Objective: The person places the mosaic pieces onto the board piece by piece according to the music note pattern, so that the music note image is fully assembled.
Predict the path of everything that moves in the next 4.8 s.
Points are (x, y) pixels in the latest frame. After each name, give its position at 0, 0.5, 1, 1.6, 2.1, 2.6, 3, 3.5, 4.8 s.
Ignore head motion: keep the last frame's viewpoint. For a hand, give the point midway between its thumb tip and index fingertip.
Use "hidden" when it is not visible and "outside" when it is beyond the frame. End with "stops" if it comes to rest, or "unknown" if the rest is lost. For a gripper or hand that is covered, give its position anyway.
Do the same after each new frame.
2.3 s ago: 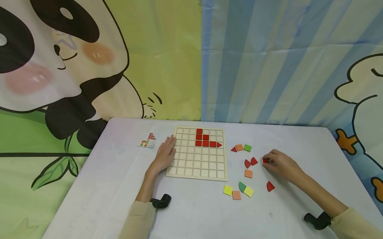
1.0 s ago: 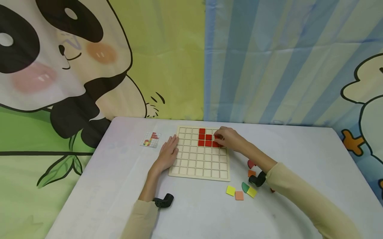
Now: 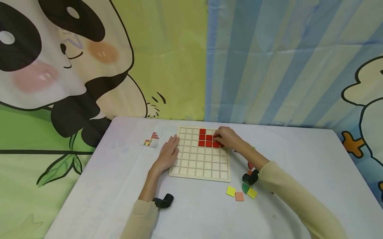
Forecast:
red triangle tile: (237, 150) (237, 150) (237, 150) (237, 150) (235, 154) (236, 154) (235, 153) (229, 139) (208, 132)
right hand: (212, 140) (216, 139) (237, 151) (236, 154) (234, 157) (233, 159) (232, 158) (224, 143) (205, 135)

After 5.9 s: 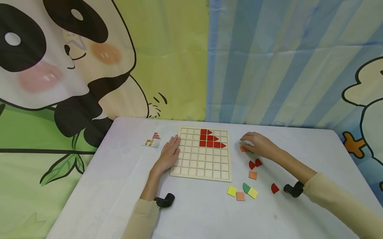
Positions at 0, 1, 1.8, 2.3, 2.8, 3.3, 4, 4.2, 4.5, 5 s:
orange square tile: (244, 149) (243, 148) (201, 151) stops
green square tile: hidden (252, 149) (252, 149) (252, 149) (252, 149) (252, 149) (252, 149) (251, 149) (250, 147) (207, 158)
right hand: (240, 145) (242, 152) (200, 154) (200, 153) (202, 155) (238, 152) (250, 152) (250, 152) (247, 150) (204, 162)

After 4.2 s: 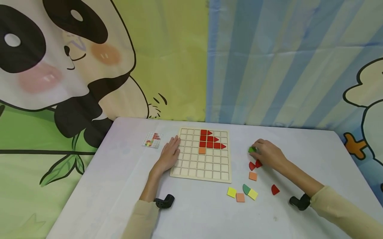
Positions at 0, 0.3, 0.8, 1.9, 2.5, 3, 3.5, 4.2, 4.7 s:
green square tile: (251, 150) (250, 148) (206, 159) (201, 157) stops
orange square tile: (253, 176) (253, 176) hidden hidden hidden (252, 175) (249, 174) (202, 169) (200, 165)
right hand: (250, 152) (248, 151) (204, 163) (200, 163) (236, 172) (252, 183) (249, 179) (200, 172) (199, 169)

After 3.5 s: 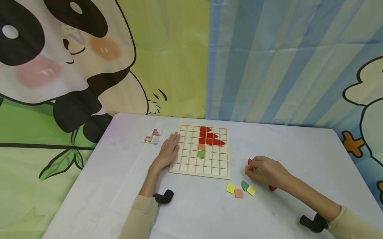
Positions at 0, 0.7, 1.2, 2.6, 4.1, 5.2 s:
orange square tile: (248, 171) (201, 165) (200, 161) stops
red quarter-circle tile: (257, 161) (257, 161) (257, 161) (257, 161) (202, 167) (198, 169)
right hand: (248, 176) (200, 168) (198, 165) (255, 163) (202, 170) (198, 170)

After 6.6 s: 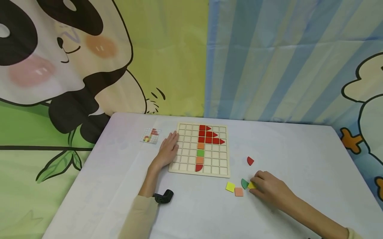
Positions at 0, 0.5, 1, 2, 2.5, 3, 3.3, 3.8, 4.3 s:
yellow square tile: (251, 186) (254, 180) (213, 174) (190, 166) stops
yellow square tile: (230, 187) (230, 187) (230, 187) (230, 187) (230, 187) (230, 187) (230, 187) (230, 185) (202, 167)
right hand: (250, 190) (251, 184) (210, 177) (187, 171) (194, 170) (231, 182) (233, 182) (229, 189) (200, 172)

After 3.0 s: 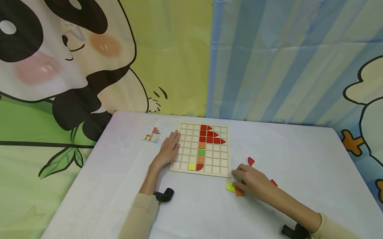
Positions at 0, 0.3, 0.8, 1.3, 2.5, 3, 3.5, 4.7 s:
yellow square tile: (230, 187) (230, 187) (230, 184) (203, 166) (192, 159) stops
right hand: (232, 181) (234, 181) (229, 189) (201, 171) (191, 165) (195, 164) (236, 169) (272, 187)

